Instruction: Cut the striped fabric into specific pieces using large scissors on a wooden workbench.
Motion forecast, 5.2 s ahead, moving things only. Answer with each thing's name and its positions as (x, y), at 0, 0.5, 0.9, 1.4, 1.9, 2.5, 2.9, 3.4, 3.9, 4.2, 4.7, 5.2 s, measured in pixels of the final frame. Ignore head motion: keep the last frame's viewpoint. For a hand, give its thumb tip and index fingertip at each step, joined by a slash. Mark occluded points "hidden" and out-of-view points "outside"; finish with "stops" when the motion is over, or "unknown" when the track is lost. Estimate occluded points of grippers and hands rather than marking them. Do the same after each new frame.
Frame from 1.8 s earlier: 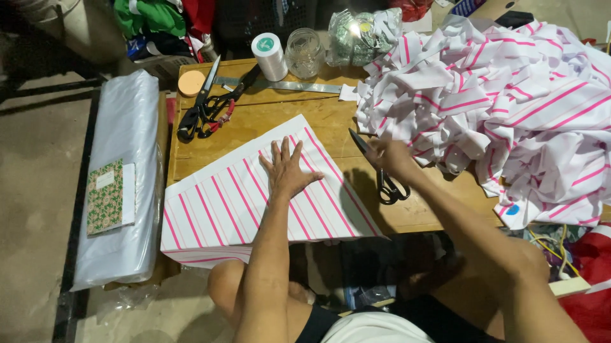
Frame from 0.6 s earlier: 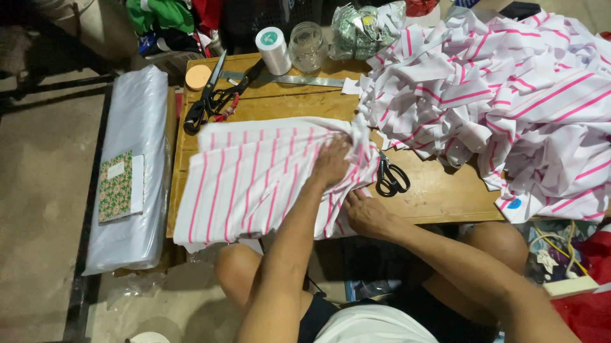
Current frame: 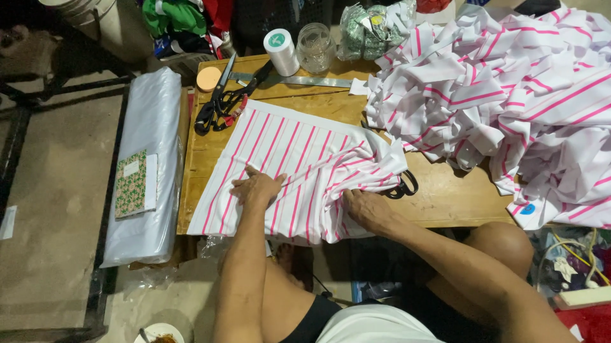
white fabric piece with pink stripes: (291, 176) (315, 174) (316, 168) (279, 171) (266, 182) (268, 183) (266, 181) (266, 181) (265, 180) (257, 177) stops
large black scissors: (405, 185) (405, 185) (405, 185) (405, 185) (405, 185) (405, 185) (405, 185) (405, 185) (405, 185) (383, 168) (369, 190) (381, 250)
left hand: (284, 177)/(246, 170) (333, 173)/(331, 147) (322, 158)/(311, 145) (254, 184)/(252, 154) (303, 174)/(289, 147) (301, 170)/(286, 142) (292, 170)/(276, 142) (307, 176)/(289, 142) (326, 200)/(314, 160) (346, 204)/(334, 173) (350, 202)/(345, 186) (344, 197)/(345, 198)
right hand: (354, 212)/(350, 198) (351, 207)/(347, 204) (319, 204)/(312, 191) (325, 236)/(318, 214) (330, 239)/(329, 214) (340, 238)/(338, 217) (343, 250)/(338, 220) (340, 252)/(335, 227) (340, 241)/(337, 221) (392, 189)/(401, 183) (381, 191)/(381, 192) (388, 253)/(405, 267)

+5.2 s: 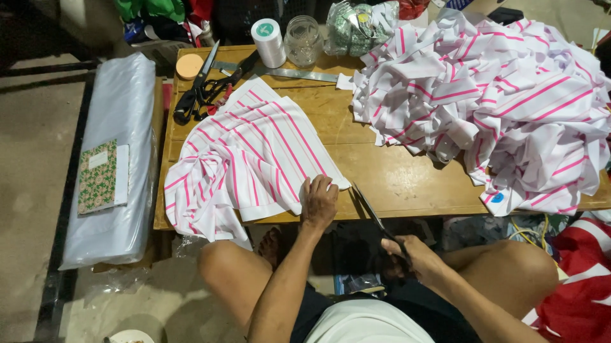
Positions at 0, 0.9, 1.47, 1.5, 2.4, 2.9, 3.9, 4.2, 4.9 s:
large black scissors: (385, 230) (369, 223) (364, 213) (364, 213) (361, 214) (354, 203) (347, 196) (345, 195) (339, 182)
right hand: (379, 241)/(394, 254) (362, 236)/(375, 248) (357, 229)/(370, 237) (356, 227)/(370, 236) (357, 231)/(370, 241) (348, 217)/(361, 226) (343, 208)/(354, 220) (341, 211)/(353, 220) (337, 200)/(347, 208)

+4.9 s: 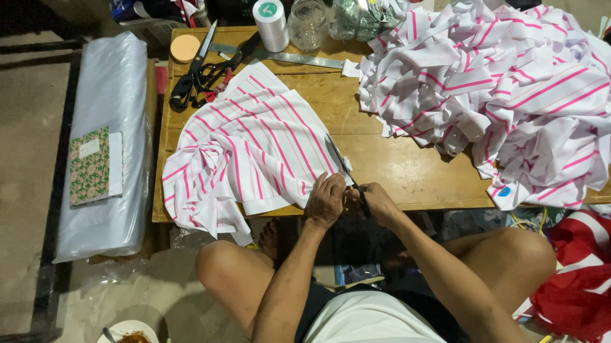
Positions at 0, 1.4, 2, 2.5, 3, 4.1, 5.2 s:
white fabric piece with pink stripes: (248, 152) (249, 151) (250, 150) (249, 151) (251, 151) (270, 168) (264, 169)
large black scissors: (347, 173) (343, 163) (339, 156) (339, 154) (355, 167) (398, 210) (361, 194)
left hand: (346, 185)/(344, 183) (343, 186)/(342, 183) (341, 186)/(340, 187) (341, 187)/(340, 188) (357, 191)/(356, 191) (333, 173)/(308, 139) (335, 178)/(307, 144)
right hand: (342, 191)/(351, 200) (342, 179)/(353, 188) (340, 175)/(353, 182) (334, 167)/(346, 176) (360, 186)/(367, 194) (391, 222)/(404, 233) (356, 211)/(369, 219)

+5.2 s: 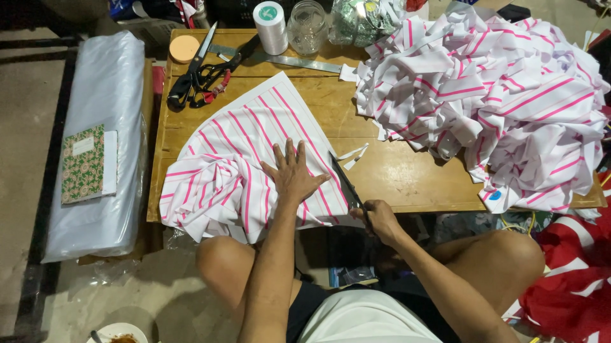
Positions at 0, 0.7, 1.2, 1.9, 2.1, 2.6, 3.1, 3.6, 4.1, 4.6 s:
large black scissors: (352, 192) (351, 189) (349, 185) (346, 179) (346, 178) (342, 170) (339, 164) (335, 161) (331, 157) (329, 154)
left hand: (328, 176)/(301, 143) (329, 177)/(301, 144) (329, 179)/(301, 146) (330, 179)/(301, 147) (329, 180)/(301, 147) (330, 180)/(301, 146) (329, 181)/(302, 147) (327, 182)/(302, 147) (320, 184)/(302, 149) (321, 187)/(302, 149)
right hand: (348, 209)/(360, 217) (347, 207)/(362, 216) (344, 203)/(357, 212) (343, 195)/(354, 203) (341, 193)/(354, 204) (339, 187)/(350, 196) (333, 178)/(344, 189) (332, 175)/(341, 185) (325, 171)/(337, 181) (325, 168)/(334, 178)

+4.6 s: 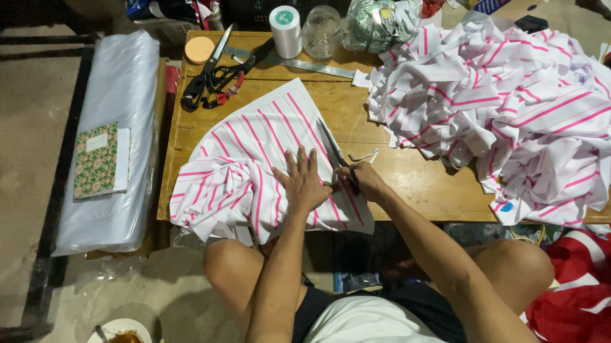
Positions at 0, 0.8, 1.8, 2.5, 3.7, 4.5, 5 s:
white fabric piece with pink stripes: (268, 171) (270, 169) (269, 165) (270, 162) (270, 157) (269, 159) (262, 160)
large black scissors: (340, 157) (332, 140) (328, 131) (324, 121) (316, 109) (316, 109) (358, 141)
left hand: (331, 189)/(313, 151) (334, 188)/(314, 151) (340, 184)/(315, 152) (340, 184)/(315, 156) (339, 183)/(315, 151) (340, 184)/(315, 150) (313, 156)/(290, 130)
right hand: (335, 171)/(344, 181) (330, 153)/(338, 163) (326, 145)/(334, 154) (318, 129)/(329, 138) (314, 121)/(324, 129) (313, 121)/(322, 128) (368, 159)/(363, 160)

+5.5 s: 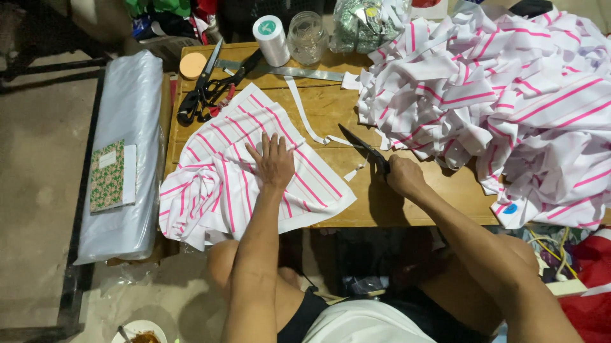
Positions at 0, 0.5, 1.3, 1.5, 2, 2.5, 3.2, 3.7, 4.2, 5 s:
white fabric piece with pink stripes: (250, 174) (248, 180) (248, 180) (248, 180) (248, 180) (248, 180) (248, 180) (248, 181) (244, 180) (264, 173)
large black scissors: (372, 154) (387, 160) (359, 176) stops
thin white fabric strip: (355, 171) (361, 168) (342, 185) (341, 183) hidden hidden hidden hidden hidden hidden
long white fabric strip: (305, 116) (326, 127) (338, 159) (339, 158) (340, 171) (336, 179) (340, 186) hidden hidden hidden
left hand: (291, 151)/(282, 138) (350, 172)/(353, 171) (341, 186)/(341, 178) (336, 185)/(332, 177) (334, 186)/(331, 175) (334, 180)/(337, 169) (338, 183)/(335, 179) (334, 223)/(330, 208) (334, 193)/(331, 195) (305, 188)/(310, 170)
right hand: (394, 172)/(393, 168) (392, 176)/(392, 158) (361, 186)/(357, 181) (355, 171)/(356, 170) (348, 183)/(345, 177) (340, 187)/(334, 180) (345, 189)/(345, 184) (435, 104)/(435, 110) (349, 196)/(347, 173) (370, 138)/(370, 133)

